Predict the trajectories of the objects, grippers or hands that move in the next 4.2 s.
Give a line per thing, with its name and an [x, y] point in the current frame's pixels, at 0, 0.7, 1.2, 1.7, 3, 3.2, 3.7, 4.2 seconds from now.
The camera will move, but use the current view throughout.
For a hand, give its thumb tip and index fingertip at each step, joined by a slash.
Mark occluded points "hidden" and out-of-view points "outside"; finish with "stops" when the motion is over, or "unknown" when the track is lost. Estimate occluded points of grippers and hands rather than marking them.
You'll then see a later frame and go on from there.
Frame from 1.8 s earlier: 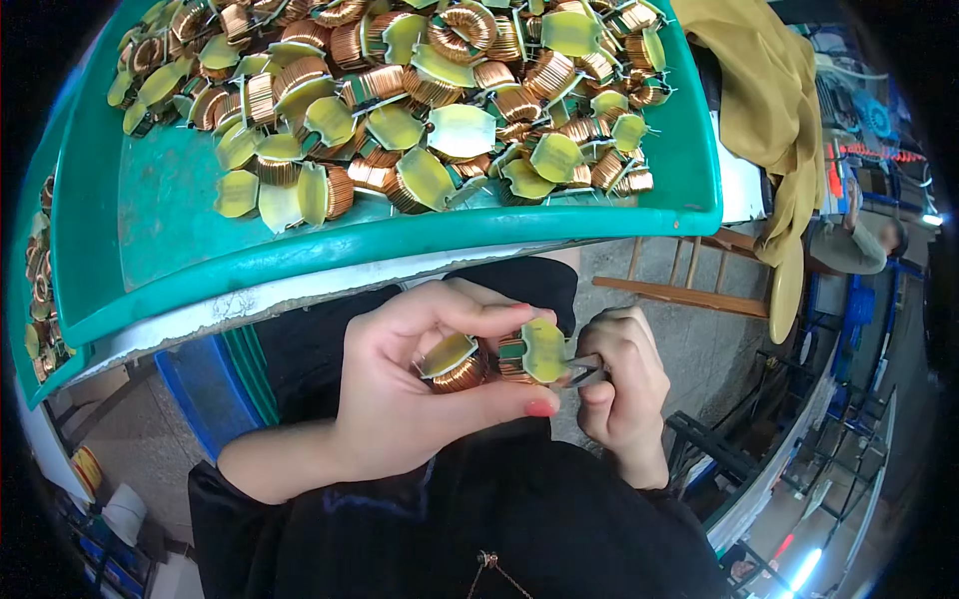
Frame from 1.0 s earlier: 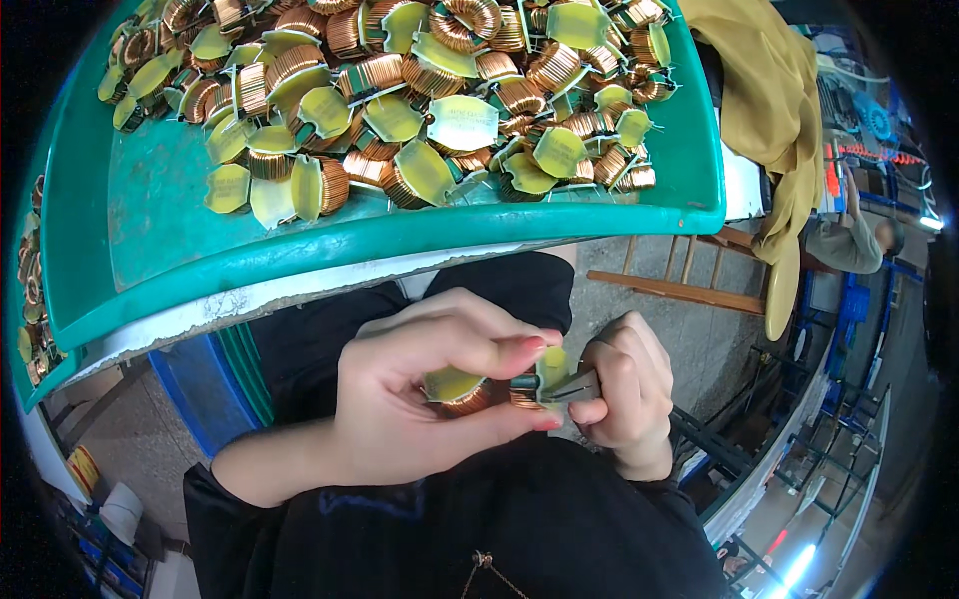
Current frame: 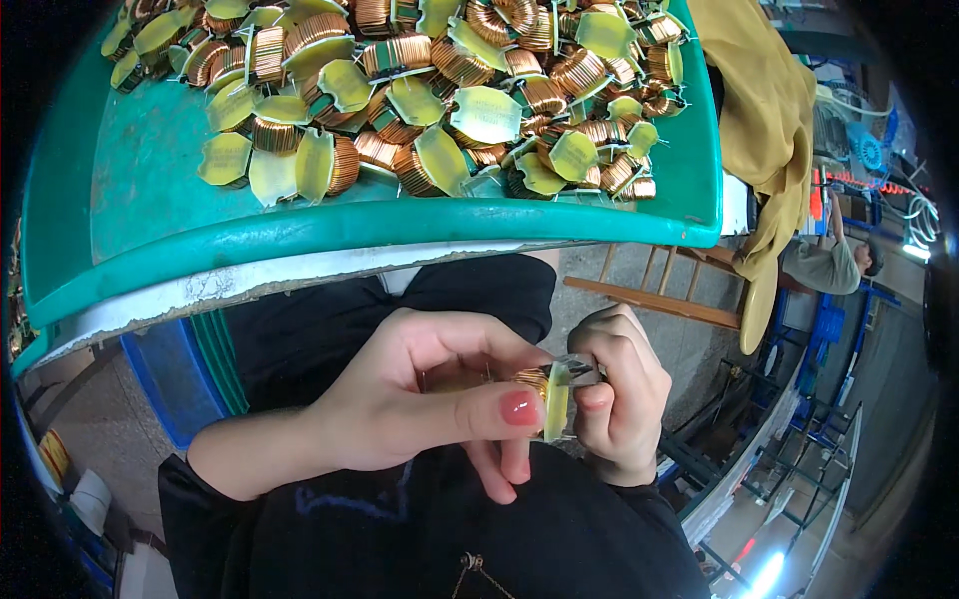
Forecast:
green-handled pliers: [590, 368] [590, 349] [590, 337] [600, 342] [609, 380] [596, 398] [615, 413] [621, 422]
copper coil inductor with yellow base: [544, 400] [536, 372] [542, 358] [548, 375] [545, 364] [550, 376] [559, 404] [568, 444]
copper coil inductor with yellow base: [453, 382] [457, 375] [464, 368] [469, 375] [460, 369] [465, 375] [472, 409] [481, 448]
left hand: [538, 410]/[545, 384] [548, 412]/[550, 327] [532, 412]/[542, 318] [538, 426]/[553, 333] [533, 432]/[535, 334] [535, 434]/[538, 340] [550, 444]/[551, 367] [559, 471]/[568, 414]
right hand: [555, 388]/[565, 350] [550, 365]/[568, 341] [553, 351]/[580, 329] [561, 358]/[585, 325] [586, 394]/[579, 348] [567, 411]/[567, 356] [560, 420]/[572, 370] [580, 419]/[583, 362]

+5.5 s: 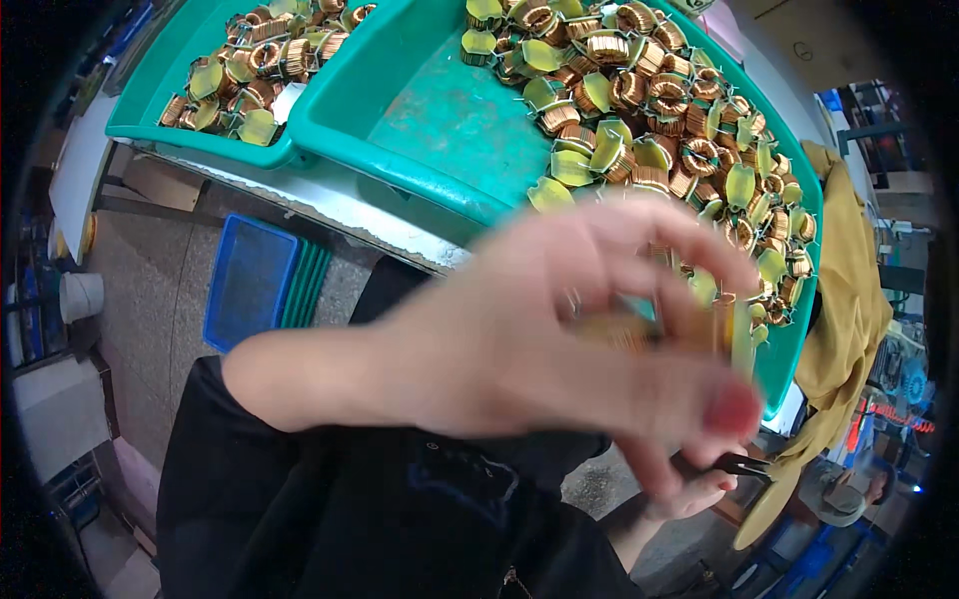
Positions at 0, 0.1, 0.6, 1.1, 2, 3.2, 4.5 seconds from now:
green-handled pliers: [725, 463] [725, 461] [706, 456] [696, 457] [658, 424] [689, 450] [636, 450]
copper coil inductor with yellow base: [725, 337] [681, 265] outside outside hidden hidden hidden
copper coil inductor with yellow base: [611, 332] [557, 276] [252, 44] [286, 60] hidden [639, 394] [612, 441]
left hand: [744, 414]/[745, 324] [712, 99]/[691, 53] unknown
right hand: [734, 484]/[698, 452] [731, 483]/[695, 451] [714, 475]/[681, 444] [696, 472]/[669, 438] [641, 427]/[644, 409] [716, 485]/[683, 467] [608, 452]/[627, 439]

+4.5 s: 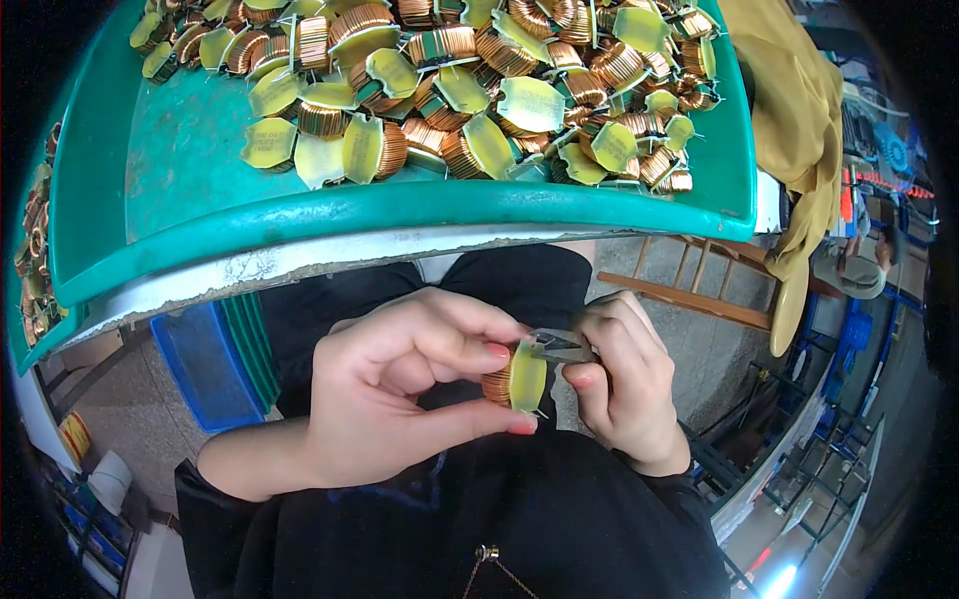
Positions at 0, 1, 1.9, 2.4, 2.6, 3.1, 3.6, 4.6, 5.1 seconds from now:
green-handled pliers: [581, 347] [585, 356] [601, 340] [590, 363] [586, 347] [591, 329] [603, 348] [652, 357] hidden
copper coil inductor with yellow base: [515, 377] [526, 388] [534, 366] [542, 382] [537, 360] [545, 339] [549, 348] [543, 350] [549, 371]
left hand: [510, 432]/[495, 368] [514, 435]/[502, 382] [519, 424]/[521, 323] [524, 401]/[548, 340] [538, 407]/[557, 330] [535, 390]/[547, 293] [543, 398]/[553, 310] [542, 406]/[557, 307] [541, 407]/[560, 336]
right hand: [545, 367]/[565, 337] [551, 373]/[574, 340] [575, 356]/[588, 325] [551, 376]/[580, 336] [547, 363]/[577, 330] [551, 342]/[585, 314] [578, 370]/[591, 327] [608, 368]/[603, 326] [589, 355]/[595, 323]

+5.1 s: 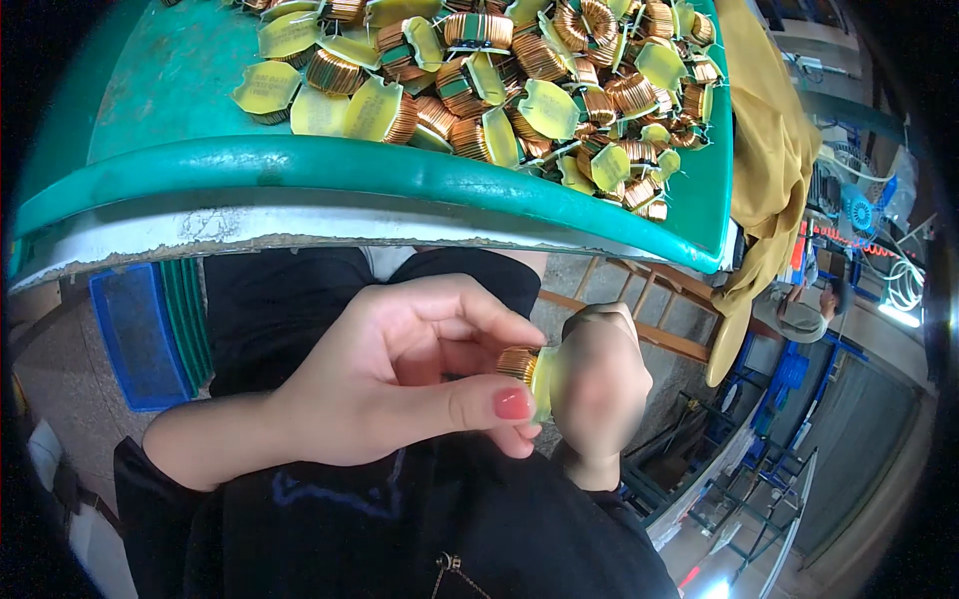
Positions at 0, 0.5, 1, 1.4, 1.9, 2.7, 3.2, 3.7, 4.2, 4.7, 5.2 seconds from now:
green-handled pliers: hidden hidden hidden hidden [570, 350] [576, 350] [567, 349] [572, 351] [604, 355] [561, 393] [566, 389]
copper coil inductor with yellow base: [527, 377] [524, 376] [522, 379] [519, 358] [524, 370] [532, 375] [523, 373] [531, 379] [523, 356] [520, 361] [530, 365]
left hand: [520, 412]/[537, 343] [514, 403]/[532, 351] [516, 401]/[530, 351] [514, 413]/[526, 317] [512, 419]/[510, 263] [522, 437]/[531, 344] [519, 441]/[523, 353] [517, 436]/[527, 359] [523, 433]/[519, 334] [510, 425]/[510, 340] [526, 422]/[526, 346]
right hand: [557, 366]/[559, 336] [547, 373]/[556, 341] [545, 376]/[559, 345] [536, 360]/[556, 339] [538, 354]/[557, 336] [546, 359]/[556, 332] [535, 366]/[554, 334] [535, 363]/[556, 331] [564, 372]/[552, 337] [539, 405]/[530, 363] [538, 406]/[543, 362]

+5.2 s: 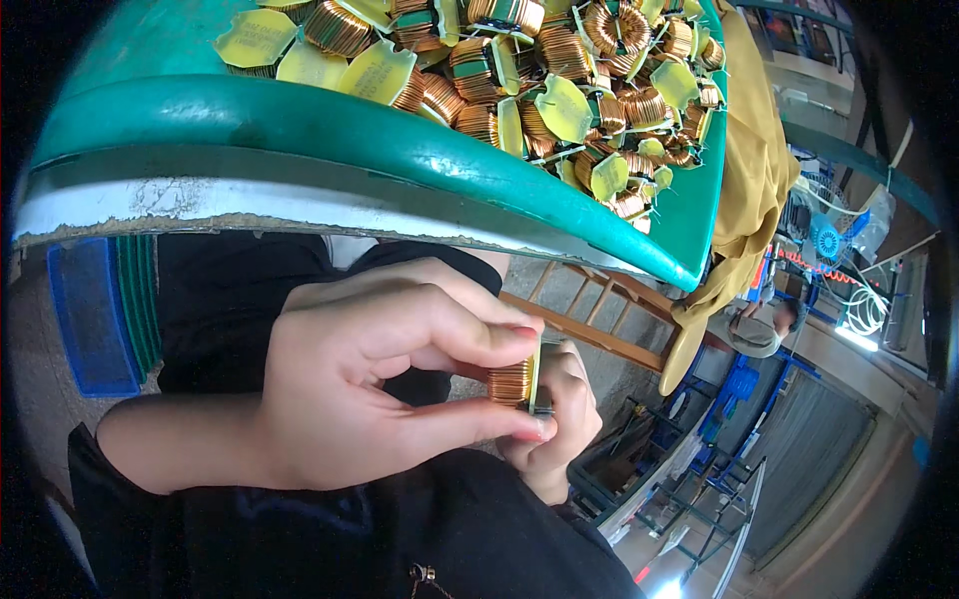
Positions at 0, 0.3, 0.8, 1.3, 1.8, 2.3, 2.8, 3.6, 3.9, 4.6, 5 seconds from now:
green-handled pliers: [542, 400] [548, 420] [543, 401] [594, 363] [534, 343] [474, 313] [454, 296] [469, 308] [470, 298] [465, 309] [460, 331]
copper coil inductor with yellow base: [515, 377] [514, 385] [515, 388] [378, 460] hidden hidden hidden hidden hidden hidden [457, 322]
left hand: [505, 435]/[517, 359] [502, 442]/[513, 373] [509, 434]/[512, 373] [501, 581]/[538, 358] unknown
right hand: [516, 417]/[516, 369] [514, 424]/[512, 363] [495, 432]/[508, 372] [620, 382]/[554, 362] [519, 356]/[507, 338] [481, 335]/[484, 321] [467, 317]/[472, 300] [477, 330]/[480, 314] [465, 328]/[471, 309] [466, 333]/[469, 317] [458, 348]/[467, 330]

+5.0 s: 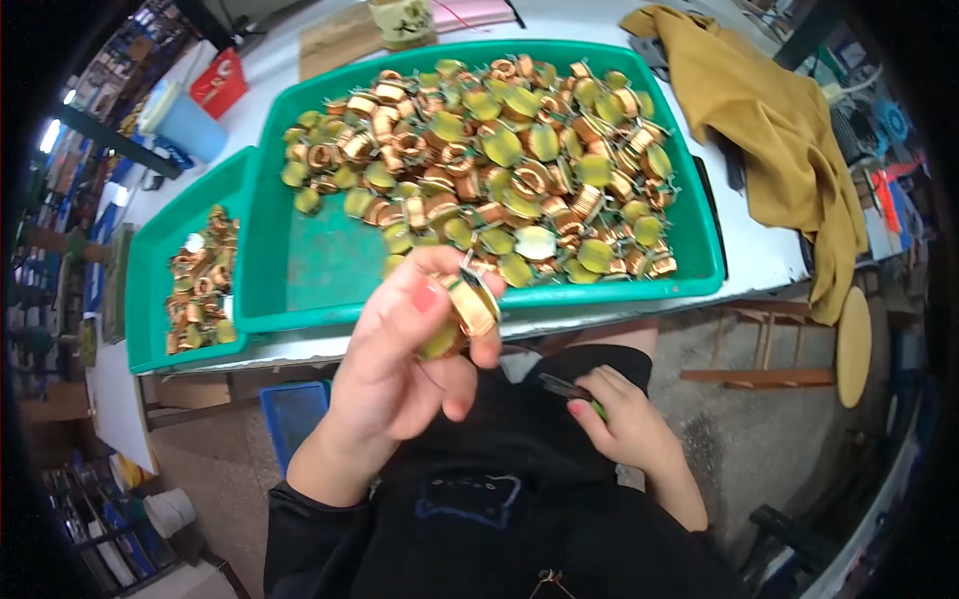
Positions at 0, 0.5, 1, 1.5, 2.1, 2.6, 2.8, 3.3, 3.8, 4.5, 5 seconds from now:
green-handled pliers: [575, 392] [623, 409] [663, 422] [645, 418] [635, 411] [629, 403] [630, 395] [663, 387] [636, 403] [634, 396] [690, 388]
copper coil inductor with yellow base: [439, 338] [528, 379] [544, 379] [532, 394] [532, 396] [533, 394] [537, 390] [548, 372] [554, 384] [553, 394] [551, 377]
copper coil inductor with yellow base: [472, 304] [580, 382] [593, 386] [584, 405] [587, 408] [585, 402] [589, 393] [591, 380] [599, 401] [597, 394] [594, 383]
left hand: [425, 289]/[447, 248] [574, 419]/[574, 345] [580, 440]/[581, 357] [571, 461]/[571, 381] [573, 456]/[575, 397] [577, 445]/[571, 391] [586, 437]/[577, 383] [585, 413]/[589, 360] [579, 406]/[607, 376] [601, 428]/[602, 377] [604, 418]/[607, 361]
right hand: [577, 404]/[580, 390] [612, 419]/[609, 404] [643, 436]/[632, 414] [619, 424]/[638, 406] [608, 418]/[630, 400] [607, 403]/[632, 391] [610, 398]/[635, 386] [623, 399]/[643, 384] [609, 408]/[633, 388] [608, 400]/[634, 387] [610, 397]/[631, 382]

